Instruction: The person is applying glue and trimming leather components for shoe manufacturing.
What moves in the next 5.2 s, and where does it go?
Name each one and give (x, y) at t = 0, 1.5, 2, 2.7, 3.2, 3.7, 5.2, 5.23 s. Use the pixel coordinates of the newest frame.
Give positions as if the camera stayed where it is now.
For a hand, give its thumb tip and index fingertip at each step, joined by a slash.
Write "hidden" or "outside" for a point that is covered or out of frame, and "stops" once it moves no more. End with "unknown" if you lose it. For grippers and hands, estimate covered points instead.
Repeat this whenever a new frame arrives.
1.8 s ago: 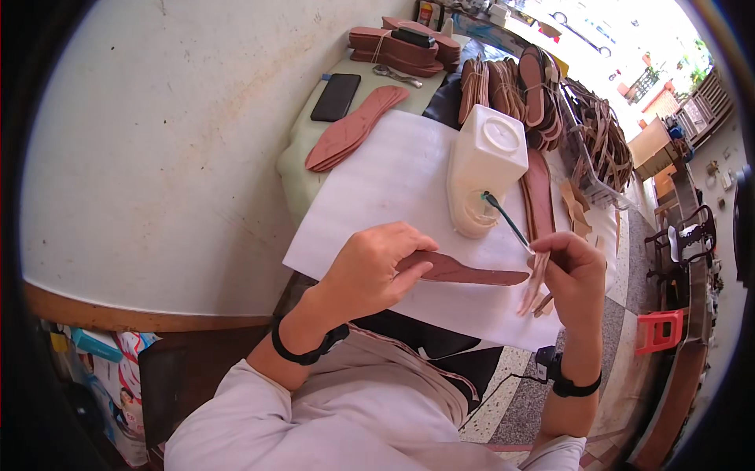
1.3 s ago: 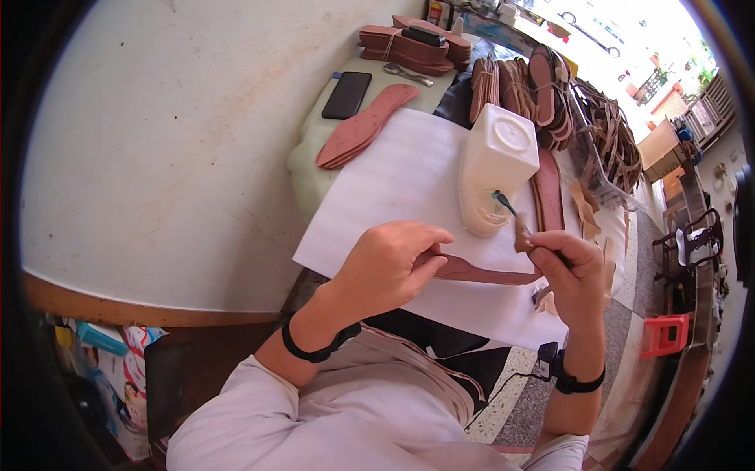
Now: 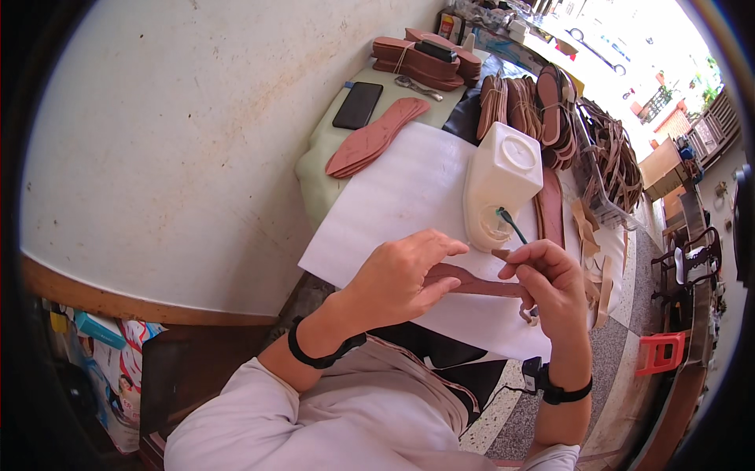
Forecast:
reddish-brown shoe insole: (465, 281) (452, 282) (453, 284) (458, 284) (461, 283) (463, 284) (478, 289) (479, 289)
thin brown leather edging strip: (503, 254) (461, 272) (463, 273) (466, 274) (479, 276) (477, 277) (482, 286) (483, 286)
left hand: (453, 282)/(464, 250) (444, 276)/(457, 254) (446, 269)/(453, 257) (448, 273)/(452, 265) (444, 267)/(445, 263) (444, 268)/(443, 264) (467, 281)/(466, 279) (469, 282)/(468, 282)
right hand: (519, 267)/(512, 256) (473, 277)/(462, 268) (474, 277)/(466, 267) (474, 276)/(473, 268) (501, 276)/(502, 272) (502, 282)/(499, 278) (492, 289)/(492, 287) (491, 290)/(491, 288)

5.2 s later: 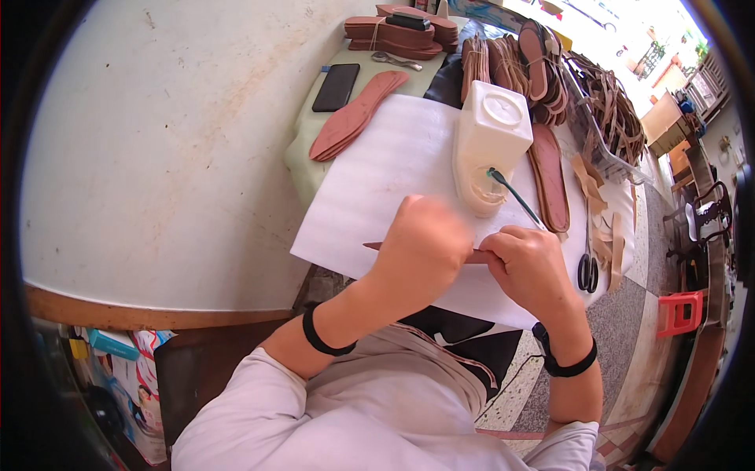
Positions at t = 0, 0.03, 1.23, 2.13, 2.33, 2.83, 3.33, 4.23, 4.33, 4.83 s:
reddish-brown shoe insole: (477, 257) (478, 257) (485, 260) (457, 277) (455, 277) (450, 280) (448, 279) (456, 280) stops
thin brown leather edging strip: (481, 253) (483, 254) (522, 262) (508, 274) (508, 273) (504, 273) (502, 274) (532, 254) (535, 250) (542, 242)
left hand: (463, 249)/(462, 247) (465, 251)/(464, 250) (469, 260)/(462, 259) (439, 279)/(439, 277) (440, 281)/(440, 277) (434, 279)/(434, 275) (430, 278)/(430, 277) (425, 270)/(424, 269) stops
right hand: (492, 256)/(491, 254) (491, 257)/(491, 255) (550, 259)/(562, 264) (552, 269)/(558, 267) (557, 266)/(558, 265) (558, 256)/(557, 263) (554, 257)/(551, 267) (553, 257)/(553, 254) stops

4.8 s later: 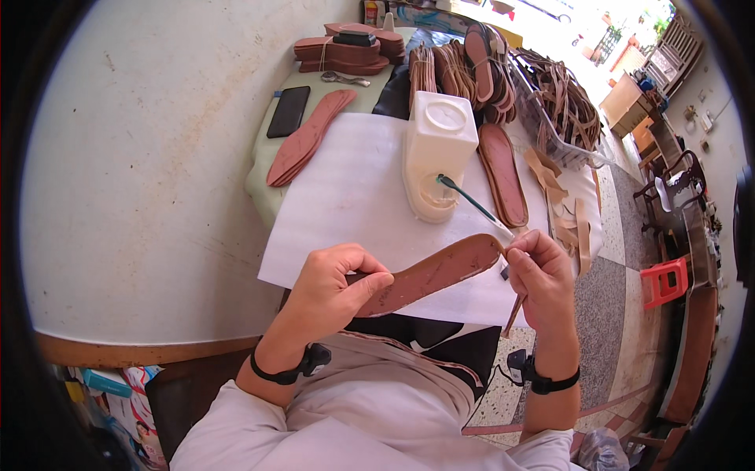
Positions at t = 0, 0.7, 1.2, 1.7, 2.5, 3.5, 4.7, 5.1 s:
reddish-brown shoe insole: (413, 283) (433, 277) (433, 275) (406, 293) (394, 306) (387, 292) (401, 290) (404, 290)
thin brown leather edging strip: (495, 240) (509, 224) (491, 212) (461, 235) (436, 250) (432, 248) (412, 252) (416, 253)
left hand: (385, 278)/(380, 278) (405, 278)/(403, 276) (425, 265)/(426, 262) (421, 244)/(429, 234) (415, 240)/(412, 241) (395, 221)/(391, 228) (380, 212)/(383, 216) (380, 213)/(384, 215)
right hand: (511, 250)/(511, 251) (512, 239)/(512, 240) (496, 222)/(498, 227) (468, 243)/(472, 243) (449, 250)/(449, 242) (467, 262)/(465, 262) (423, 291)/(426, 292) (429, 290)/(434, 291)

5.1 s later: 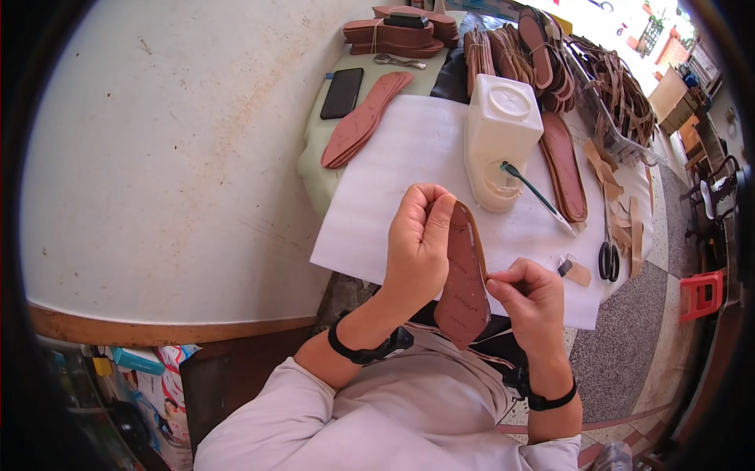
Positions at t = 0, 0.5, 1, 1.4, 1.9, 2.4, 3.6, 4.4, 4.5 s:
reddish-brown shoe insole: (464, 280) (462, 280) (462, 278) (459, 276) (451, 270) (448, 265) (450, 262) (454, 256) (454, 255)
thin brown leather edging strip: (478, 243) (475, 242) (482, 247) (479, 254) (471, 264) (473, 272) (477, 271) (479, 259) (479, 259)
left hand: (444, 198)/(447, 201) (442, 200)/(447, 202) (464, 203)/(467, 197) (487, 228)/(469, 192) (467, 214)/(442, 180) (455, 200)/(428, 172) (439, 189)/(413, 170) (448, 199)/(427, 185) (452, 203)/(433, 189)
right hand: (488, 282)/(493, 283) (481, 287)/(486, 285) (478, 282)/(480, 282) (479, 279)/(481, 281) (488, 279)/(489, 275) (502, 291)/(502, 286) (497, 297)/(500, 298) (498, 291)/(503, 292) (499, 290)/(503, 291)

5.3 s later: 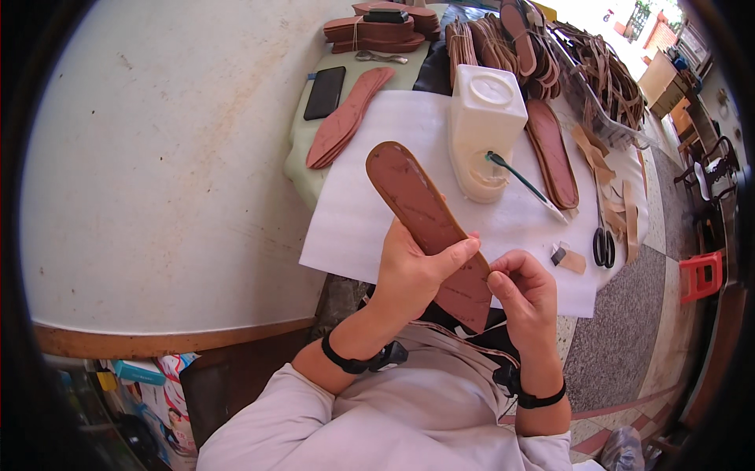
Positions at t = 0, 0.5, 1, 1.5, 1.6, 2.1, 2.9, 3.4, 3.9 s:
reddish-brown shoe insole: (438, 232) (455, 237) (484, 261) (488, 268) (488, 267) (490, 275) (485, 263) (487, 269) (479, 270)
thin brown leather edging strip: (448, 212) (475, 220) (513, 228) (520, 231) (521, 230) (529, 231) (523, 223) (527, 218) (523, 226)
left hand: (469, 241)/(439, 198) (484, 264)/(465, 217) (495, 297)/(492, 244) (491, 303)/(486, 249) (492, 303)/(486, 248) (490, 313)/(496, 252) (492, 293)/(491, 233) (476, 242)/(478, 242) (475, 234)/(478, 238)
right hand: (489, 274)/(490, 275) (499, 274)/(499, 277) (504, 263)/(504, 265) (509, 257)/(514, 263) (510, 256)/(515, 262) (522, 244)/(522, 253) (507, 253)/(515, 263) (515, 247)/(516, 260) (504, 257)/(509, 270)

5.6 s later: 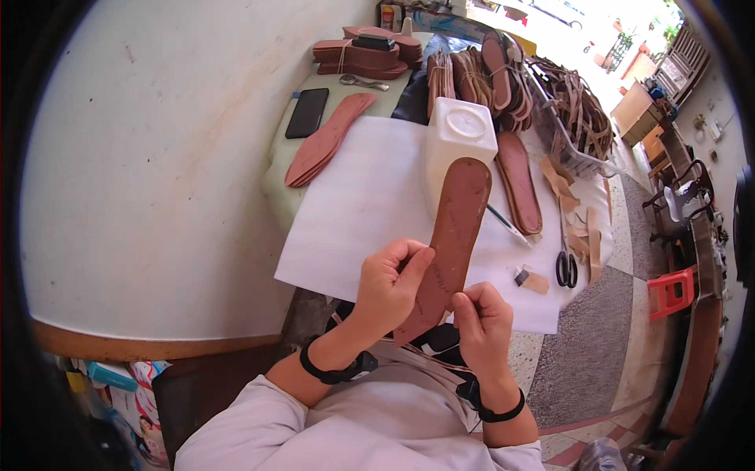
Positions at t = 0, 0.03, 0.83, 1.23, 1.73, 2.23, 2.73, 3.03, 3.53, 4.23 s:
reddish-brown shoe insole: (449, 253) (450, 252) (468, 306) (485, 326) (477, 348) (456, 361) (466, 315) (490, 251) (459, 282) (462, 280)
thin brown leather edging strip: (479, 226) (480, 225) (499, 294) (517, 318) (508, 350) (478, 365) (465, 340) (459, 269) (435, 269) (436, 296)
left hand: (428, 251)/(430, 259) (429, 251)/(430, 259) (449, 310)/(446, 309) (467, 328)/(465, 326) (466, 340)/(463, 339) (464, 346)/(459, 343) (406, 283)/(418, 265) (444, 292)/(434, 236) (442, 308)/(442, 311) (439, 251)/(440, 253)
right hand: (456, 294)/(458, 306) (457, 292)/(458, 304) (527, 254)/(518, 267) (549, 274)/(537, 281) (530, 293)/(517, 299) (497, 334)/(499, 337) (515, 318)/(516, 316) (513, 298)/(503, 301) (480, 295)/(472, 293) (482, 288)/(479, 300)

